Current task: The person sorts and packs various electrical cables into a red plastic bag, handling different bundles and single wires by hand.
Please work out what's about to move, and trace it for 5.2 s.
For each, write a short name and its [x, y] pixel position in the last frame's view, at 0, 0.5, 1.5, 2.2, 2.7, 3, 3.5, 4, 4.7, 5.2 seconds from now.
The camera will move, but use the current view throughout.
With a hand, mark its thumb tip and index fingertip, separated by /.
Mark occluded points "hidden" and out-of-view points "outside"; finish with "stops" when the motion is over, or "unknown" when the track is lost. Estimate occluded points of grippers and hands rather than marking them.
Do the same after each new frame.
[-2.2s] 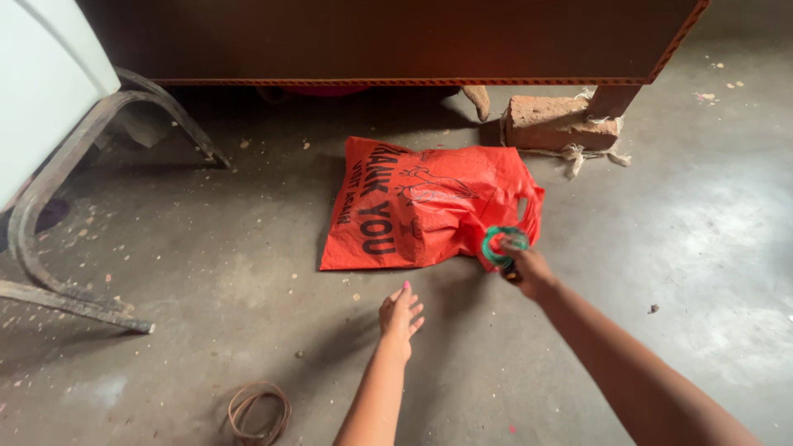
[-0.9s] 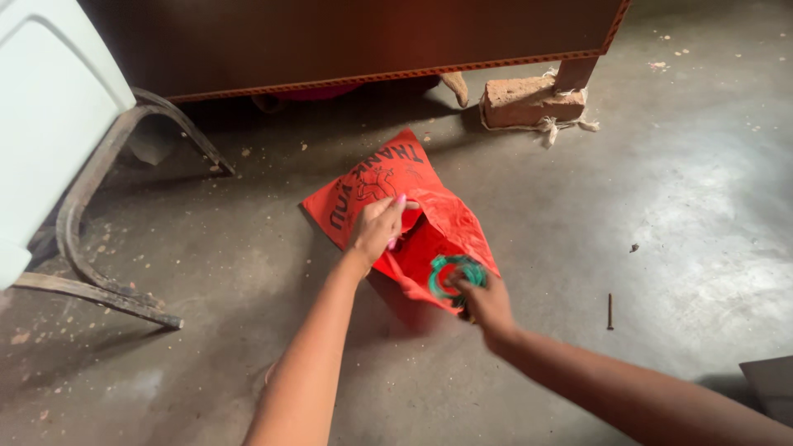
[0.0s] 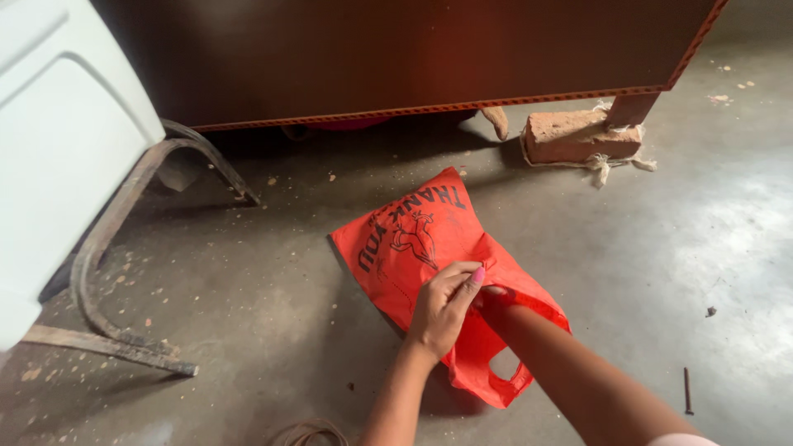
red plastic bag with THANK YOU print: [440, 266] [446, 279] [434, 345] stops
brown wire: [310, 435] [310, 435] outside [401, 383] [427, 367] outside outside outside [378, 383] [355, 373]
left hand: [479, 273]/[486, 284] [485, 334]/[476, 320] outside [285, 409]/[293, 424] outside [204, 403]/[216, 413] [208, 396]/[228, 411] [250, 367]/[273, 390] [179, 365]/[189, 384] [106, 360]/[138, 373]
right hand: [454, 261]/[445, 268] [494, 352]/[487, 344] outside/[352, 434] [489, 322]/[483, 344] [673, 266]/[659, 275] [582, 267]/[578, 279] [522, 272]/[527, 295] [387, 349]/[421, 299] [387, 403]/[404, 400] [367, 390]/[375, 417]

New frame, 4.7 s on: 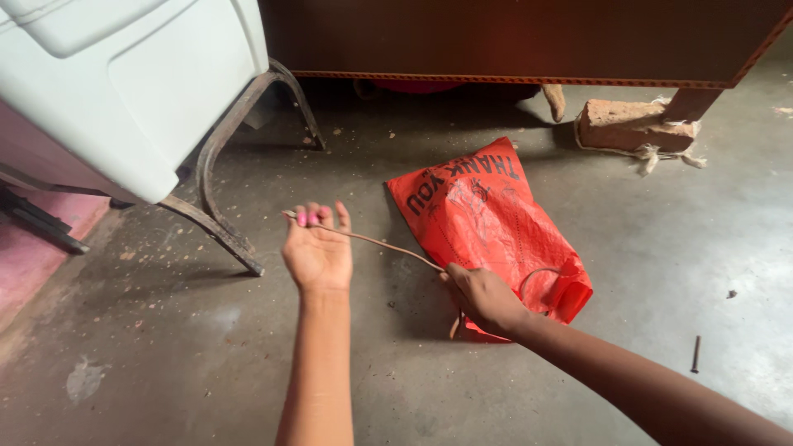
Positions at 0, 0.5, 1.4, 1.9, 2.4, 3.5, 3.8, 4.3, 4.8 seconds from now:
brown wire: [434, 265] [418, 254] [422, 257] [428, 258] [411, 254] [408, 237] [398, 240] [388, 251] [393, 287]
left hand: [301, 209]/[309, 221] [251, 196]/[273, 209] [285, 226]/[298, 231] [351, 220]/[372, 230] [303, 216]/[318, 225] [431, 253]/[426, 274] [425, 244]/[420, 269] [412, 241]/[412, 265] [379, 226]/[428, 242]
right hand: [441, 276]/[453, 280] [431, 257]/[435, 279] [461, 257]/[460, 253] [442, 265]/[449, 260] [506, 254]/[516, 251] [467, 247]/[468, 253] [485, 216]/[484, 225] [461, 242]/[446, 236] [493, 203]/[421, 236]

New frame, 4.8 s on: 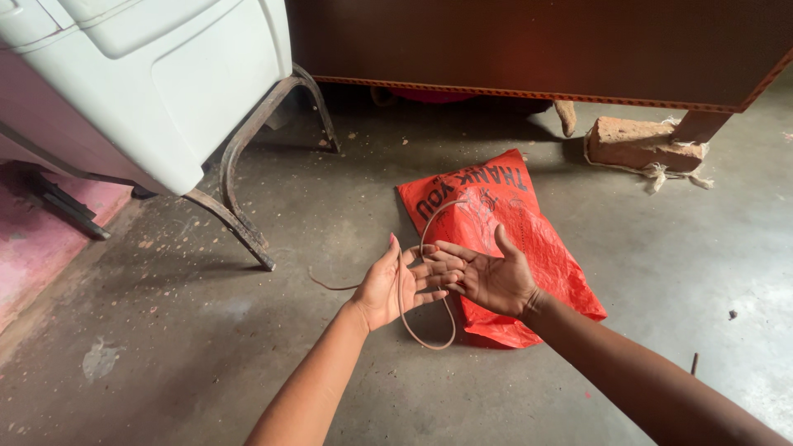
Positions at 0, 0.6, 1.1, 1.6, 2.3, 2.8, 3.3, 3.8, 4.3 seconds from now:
brown wire: [401, 291] [418, 287] [419, 285] [414, 271] [420, 285] [420, 291] [423, 309] stops
left hand: [391, 231]/[437, 250] [403, 233]/[446, 239] [393, 230]/[449, 234] [402, 237]/[472, 241] [385, 239]/[445, 239] [365, 228]/[433, 221] [373, 232]/[438, 229] [377, 234]/[441, 234] [387, 237]/[447, 242]
right hand: [502, 216]/[431, 243] [447, 271]/[457, 247] [414, 338]/[401, 279] [418, 275]/[424, 265] [482, 230]/[433, 247] [517, 227]/[446, 242] [484, 244]/[477, 237] [480, 244]/[467, 244] [470, 255]/[465, 258]

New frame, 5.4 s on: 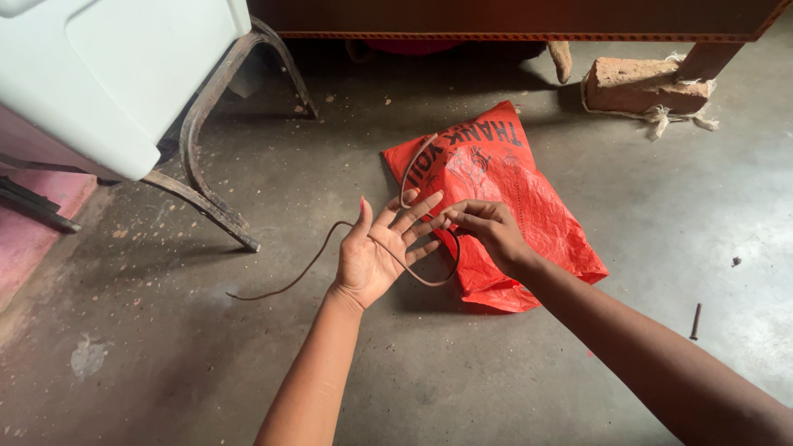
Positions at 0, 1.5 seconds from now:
left hand: [359, 195]/[415, 193] [387, 200]/[430, 198]
right hand: [454, 216]/[445, 218] [451, 246]/[450, 243]

